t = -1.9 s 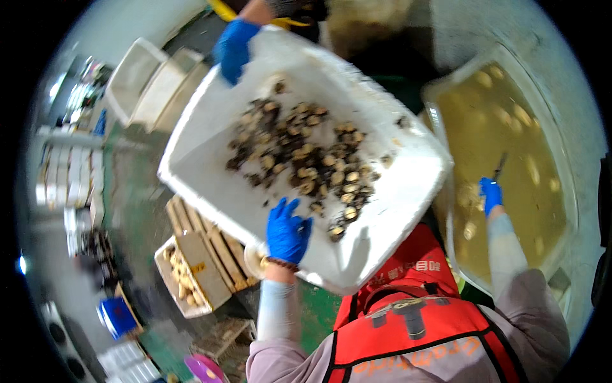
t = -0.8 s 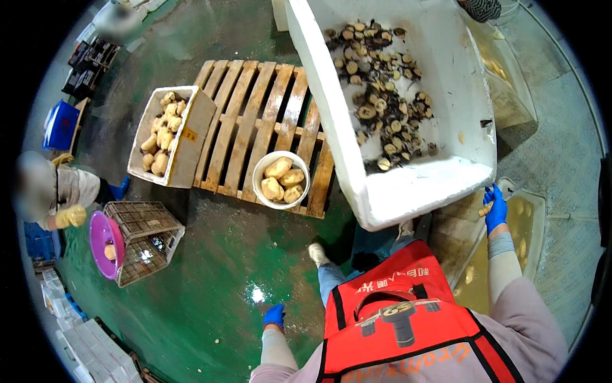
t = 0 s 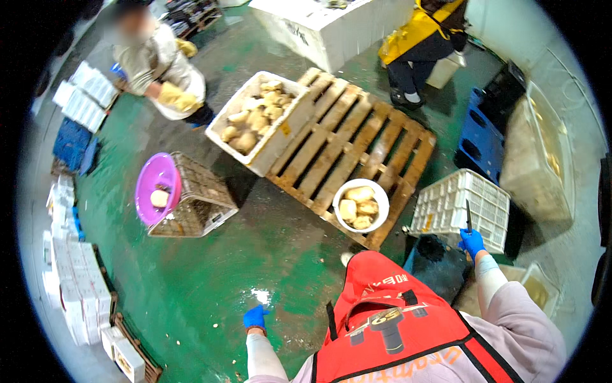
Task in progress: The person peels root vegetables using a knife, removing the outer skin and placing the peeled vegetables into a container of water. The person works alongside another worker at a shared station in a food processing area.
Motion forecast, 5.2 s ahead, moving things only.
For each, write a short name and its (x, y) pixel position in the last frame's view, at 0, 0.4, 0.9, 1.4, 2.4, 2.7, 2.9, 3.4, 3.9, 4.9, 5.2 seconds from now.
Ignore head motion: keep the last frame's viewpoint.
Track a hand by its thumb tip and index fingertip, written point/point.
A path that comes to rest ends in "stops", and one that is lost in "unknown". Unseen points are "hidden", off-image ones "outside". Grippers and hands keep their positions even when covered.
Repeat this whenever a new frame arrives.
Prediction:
knife with wooden handle: (469, 220) (430, 197) (369, 163) (307, 185) (296, 176) (294, 174) (301, 174) (293, 169) (305, 164) (353, 169) (370, 188)
white foam box of lotus roots: (260, 122) (260, 122) (260, 122) (260, 122) (256, 160) (260, 150) (257, 162) (255, 159) (264, 152) (292, 115) (306, 122)
plump lotus root segment: hidden hidden hidden hidden hidden hidden hidden hidden (256, 155) (270, 156) (279, 169)
left hand: (262, 310)/(258, 307) (235, 285)/(224, 279) (224, 203)/(218, 198) (224, 142)/(216, 138) (217, 143)/(214, 142) (213, 148)/(210, 146) (211, 150)/(208, 148) (210, 151)/(209, 149) (215, 163)/(214, 160) (211, 170)/(210, 162) (212, 178)/(213, 167)
right hand: (461, 231)/(461, 233) (428, 216)/(428, 216) (355, 172)/(357, 176) (296, 182)/(295, 186) (287, 171)/(285, 173) (287, 169)/(285, 172) (294, 172)/(292, 173) (288, 169)/(284, 169) (299, 163)/(295, 166) (342, 169)/(337, 172) (361, 187)/(355, 193)

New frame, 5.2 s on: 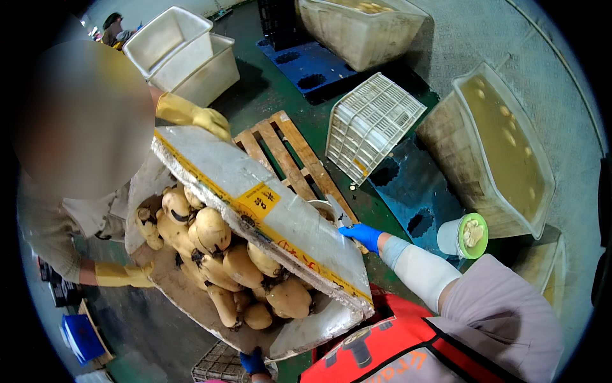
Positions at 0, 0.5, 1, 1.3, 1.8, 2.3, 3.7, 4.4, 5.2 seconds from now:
knife with wooden handle: (343, 221) (354, 203) (457, 101) (477, 114) (504, 134) (527, 245) (492, 207) (507, 112) (439, 89)
white foam box of lotus roots: (247, 244) (269, 234) (374, 110) (389, 104) (403, 101) (399, 93) (398, 86) stops
plump lotus root segment: (289, 298) (310, 278) (428, 142) (445, 118) (455, 114) (455, 114) (446, 118) (463, 89) (454, 109)
oval lotus root segment: hidden hidden hidden (410, 91) (417, 90) (417, 90) (417, 90) (422, 79) (426, 92)
left hand: (258, 348)/(245, 342) (280, 349)/(262, 360) (368, 249)/(348, 241) (401, 189)/(372, 184) (391, 168)/(361, 157) (391, 160)/(358, 133) (439, 133)/(418, 134) (454, 108)/(436, 114) (457, 142)/(423, 125)
right hand: (340, 231)/(337, 235) (353, 213)/(350, 221) (461, 112)/(454, 119) (472, 115)/(464, 117) (499, 135)/(493, 134) (521, 245)/(522, 242) (494, 213)/(488, 219) (505, 124)/(500, 121) (438, 101)/(436, 103)

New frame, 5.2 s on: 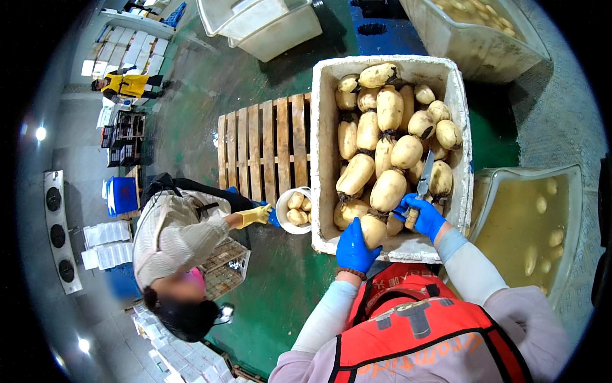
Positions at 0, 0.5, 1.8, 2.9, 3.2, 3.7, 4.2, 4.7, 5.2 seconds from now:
knife with wooden handle: (423, 187) (410, 183) (375, 237) (390, 230) (415, 226) (403, 205) (443, 184) (436, 186) (384, 209)
plump lotus root segment: (370, 232) (355, 246) (347, 251) (318, 244) (328, 229) (381, 216) (405, 223) (384, 222) (378, 216)
oval lotus root segment: (387, 190) (371, 197) (359, 205) (357, 198) stops
left hand: (381, 246)/(355, 217) (368, 261)/(341, 234) (364, 260)/(341, 238) (340, 250)/(308, 216) (347, 235)/(317, 199) (382, 225)/(358, 182) (394, 233)/(401, 193) (370, 210)/(374, 185) (390, 227)/(368, 187)
right hand: (409, 198)/(405, 198) (395, 203)/(389, 202) (389, 244)/(389, 241) (400, 244)/(403, 238) (429, 233)/(432, 232) (422, 219)/(425, 218) (429, 194)/(412, 184) (422, 210)/(397, 184) (411, 208)/(406, 191)

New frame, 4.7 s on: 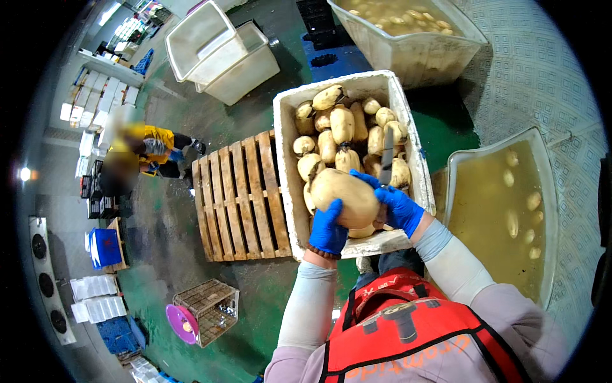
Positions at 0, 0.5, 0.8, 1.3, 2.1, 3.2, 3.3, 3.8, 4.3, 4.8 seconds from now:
knife with wooden handle: (386, 168) (347, 198) (366, 170) (362, 180) (488, 236) hidden hidden (337, 246) (340, 239) (349, 215)
plump lotus root segment: (344, 198) (334, 197) (345, 199) (348, 193) (465, 230) hidden hidden hidden hidden hidden
oval lotus root segment: (321, 191) (321, 191) (321, 191) (325, 190) (331, 189) (319, 252) (319, 252) (311, 253) (309, 246) (318, 200)
left hand: (334, 199)/(337, 183) (356, 213)/(331, 184) (365, 219)/(336, 186) (359, 208)/(332, 177) (353, 201)/(326, 181) (331, 263)/(304, 241) (331, 262)/(304, 242) (327, 260)/(299, 247) (325, 255)/(303, 237) (341, 214)/(308, 183)
right hand: (378, 188)/(354, 176) (371, 192)/(362, 179) (385, 169)/(379, 164) (352, 191)/(350, 167) (477, 242)/(466, 241) (400, 235)/(397, 222) (390, 238)/(386, 226) (347, 256)/(351, 253) (346, 244)/(348, 242) (364, 212)/(363, 213)

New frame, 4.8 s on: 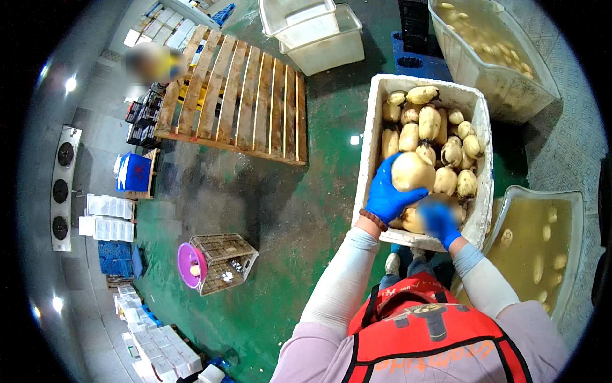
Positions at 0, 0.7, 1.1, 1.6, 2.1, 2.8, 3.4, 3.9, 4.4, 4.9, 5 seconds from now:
knife with wooden handle: (417, 205) (448, 164) (450, 161) (461, 208) (457, 213) (420, 149) (423, 188) (434, 184) (462, 176) (489, 193) (492, 201)
oval lotus root segment: (412, 173) (409, 209) (419, 214) (442, 239) (443, 244) (417, 204) (435, 186) (429, 190) (441, 185) (476, 200) (484, 206)
left hand: (426, 194)/(402, 157) (405, 204)/(402, 194) (365, 223)/(365, 214) (322, 287)/(314, 286) (290, 237)/(272, 237) (427, 218)/(412, 179) (435, 208)/(421, 183) (435, 209)/(413, 176) (432, 191)/(421, 169) (445, 194)/(441, 181) (448, 198)/(445, 189)
right hand: (425, 209)/(423, 211) (432, 175)/(425, 172) (441, 183)/(439, 178) (458, 214)/(459, 202) (458, 220)/(461, 207) (419, 179)/(413, 165) (443, 194)/(442, 188) (446, 183)/(446, 183) (454, 187)/(435, 184) (476, 211)/(473, 187) (481, 217)/(477, 195)

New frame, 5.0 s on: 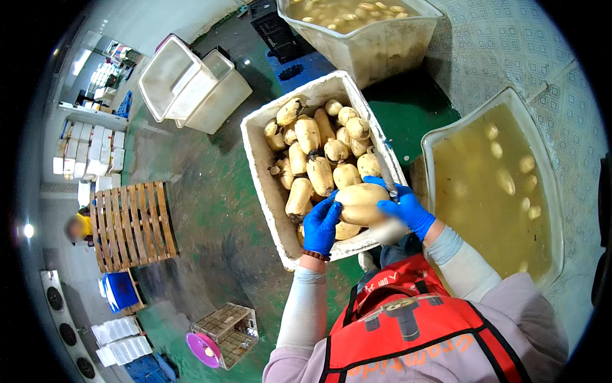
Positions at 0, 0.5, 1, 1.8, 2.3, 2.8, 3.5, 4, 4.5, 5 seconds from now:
knife with wooden handle: (388, 180) (470, 232) (464, 229) (324, 247) (326, 248) (319, 243) (334, 202) (325, 200) (376, 153) (342, 176)
oval lotus root segment: (362, 204) (449, 224) (429, 212) (429, 212) (429, 212) (429, 212) (429, 212) (429, 212) hidden hidden
slender lotus root segment: (298, 198) (298, 198) (298, 191) (309, 260) (307, 261) (305, 260) (306, 218) (313, 212) (302, 207) (318, 207)
left hand: (339, 205)/(337, 196) (304, 219)/(280, 208) (303, 209)/(288, 195) (324, 270)/(303, 261) (325, 269)/(305, 261) (321, 270)/(301, 255) (307, 215)/(307, 205) (333, 224)/(315, 205) (319, 222)/(293, 195) (329, 222)/(309, 196)
right hand: (380, 205)/(371, 182) (460, 232)/(460, 239) (453, 236)/(456, 237) (337, 252)/(340, 247) (339, 250)/(343, 246) (331, 247)/(333, 245) (330, 217)/(325, 207) (341, 193)/(333, 186) (369, 158)/(373, 154) (342, 189)/(345, 179)

